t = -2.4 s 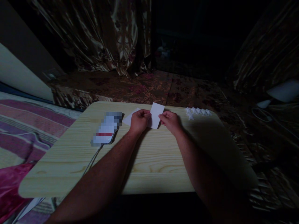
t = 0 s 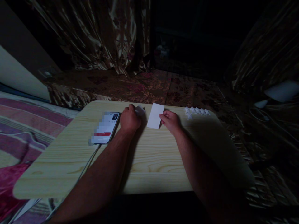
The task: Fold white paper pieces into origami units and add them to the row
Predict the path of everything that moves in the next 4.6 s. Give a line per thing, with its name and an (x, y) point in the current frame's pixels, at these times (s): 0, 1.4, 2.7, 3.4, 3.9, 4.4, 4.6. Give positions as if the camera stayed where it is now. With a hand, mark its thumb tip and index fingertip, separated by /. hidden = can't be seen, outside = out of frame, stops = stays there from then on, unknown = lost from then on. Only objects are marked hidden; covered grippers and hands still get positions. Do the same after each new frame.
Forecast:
left hand: (138, 116)/(134, 109) (135, 114)/(134, 107) (141, 114)/(139, 115) (143, 111)/(145, 110) (150, 104)/(149, 105) (153, 107)/(152, 103) (152, 107)/(151, 103)
right hand: (160, 115)/(162, 118) (160, 115)/(162, 118) (160, 115)/(162, 118) (160, 114)/(162, 117) (154, 111)/(157, 113) (155, 109)/(155, 110) (156, 108)/(155, 110)

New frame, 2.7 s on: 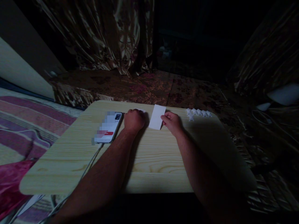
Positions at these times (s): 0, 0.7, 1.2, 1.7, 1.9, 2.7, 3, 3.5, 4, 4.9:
left hand: (143, 115)/(141, 116) (145, 111)/(147, 111) (152, 105)/(151, 106) (155, 108)/(154, 104) (154, 108)/(153, 104) (154, 106)/(153, 103) (153, 106)/(152, 102) (153, 107)/(153, 102) (151, 106)/(153, 105) (152, 106)/(151, 105)
right hand: (161, 116)/(163, 119) (161, 115)/(164, 117) (156, 111)/(159, 114) (157, 110)/(157, 111) (158, 109)/(157, 110) (157, 110)/(157, 111) (157, 110)/(157, 111) (157, 110)/(156, 110) (157, 110)/(156, 111) (158, 110)/(155, 108)

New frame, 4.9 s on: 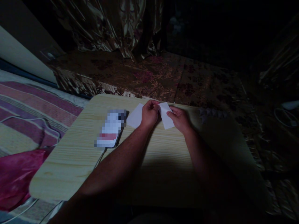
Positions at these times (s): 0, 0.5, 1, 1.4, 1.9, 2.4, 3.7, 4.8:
white paper piece: (166, 116) (167, 116) (166, 118) (166, 118) (163, 118) (164, 117) (166, 109) (168, 118)
left hand: (160, 106)/(160, 105) (162, 111)/(162, 106) (161, 108)/(161, 106) (160, 107)/(160, 105) (160, 108)/(157, 102) (164, 104)/(164, 108) (168, 107)/(166, 109) (171, 111)/(168, 112)
right hand: (167, 112)/(164, 108) (168, 113)/(165, 105) (168, 114)/(165, 106) (169, 113)/(164, 106) (168, 113)/(163, 108) (167, 112)/(165, 106) (170, 110)/(168, 105) (172, 109)/(170, 103)

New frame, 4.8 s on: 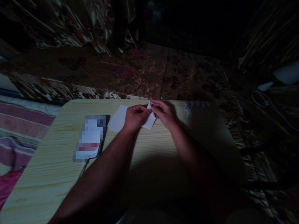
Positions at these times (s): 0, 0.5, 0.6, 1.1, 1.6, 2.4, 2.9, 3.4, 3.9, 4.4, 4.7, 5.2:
left hand: (152, 111)/(149, 112) (155, 114)/(152, 114) (155, 114)/(152, 111) (155, 113)/(152, 108) (153, 111)/(150, 106) (150, 109)/(148, 105) (150, 109)/(148, 105) (153, 111)/(151, 107) stops
right hand: (152, 108)/(151, 102) (153, 110)/(153, 108) (153, 110)/(154, 106) (155, 107)/(157, 101) (154, 109)/(155, 100) (151, 113)/(152, 102) (151, 113)/(152, 103) (152, 109)/(154, 110) (153, 109)/(155, 111) (153, 109)/(155, 111) (153, 109)/(155, 111) (156, 106)/(158, 109)

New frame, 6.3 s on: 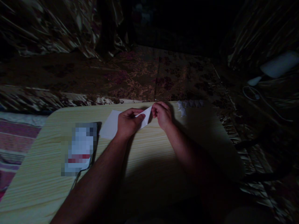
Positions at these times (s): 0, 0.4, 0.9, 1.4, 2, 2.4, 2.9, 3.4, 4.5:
white paper piece: (145, 116) (145, 116) (145, 117) (145, 117) (144, 117) (144, 117) (142, 116) (141, 115) (137, 114)
left hand: (146, 115)/(144, 112) (146, 115)/(143, 111) (145, 115)/(143, 111) (145, 115)/(143, 112) (144, 115)/(142, 111) (144, 115)/(142, 111) (142, 114)/(140, 111) (140, 114)/(138, 110) (136, 112)/(133, 110)
right hand: (153, 105)/(153, 107) (146, 109)/(151, 111) (148, 108)/(151, 111) (150, 107)/(150, 111) (146, 108)/(148, 111) (145, 110)/(150, 114) (143, 111)/(147, 115) (142, 113)/(145, 116) (140, 115)/(143, 119)

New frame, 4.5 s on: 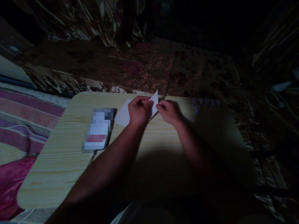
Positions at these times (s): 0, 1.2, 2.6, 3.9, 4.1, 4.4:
white paper piece: (153, 105) (154, 106) (154, 112) (157, 107) (157, 106) (157, 109)
left hand: (153, 101)/(150, 100) (154, 103)/(150, 100) (153, 101)/(152, 101) (159, 106)/(157, 99) stops
right hand: (156, 105)/(158, 110) (158, 106)/(158, 110) (157, 110)/(158, 113) (160, 103)/(162, 104) stops

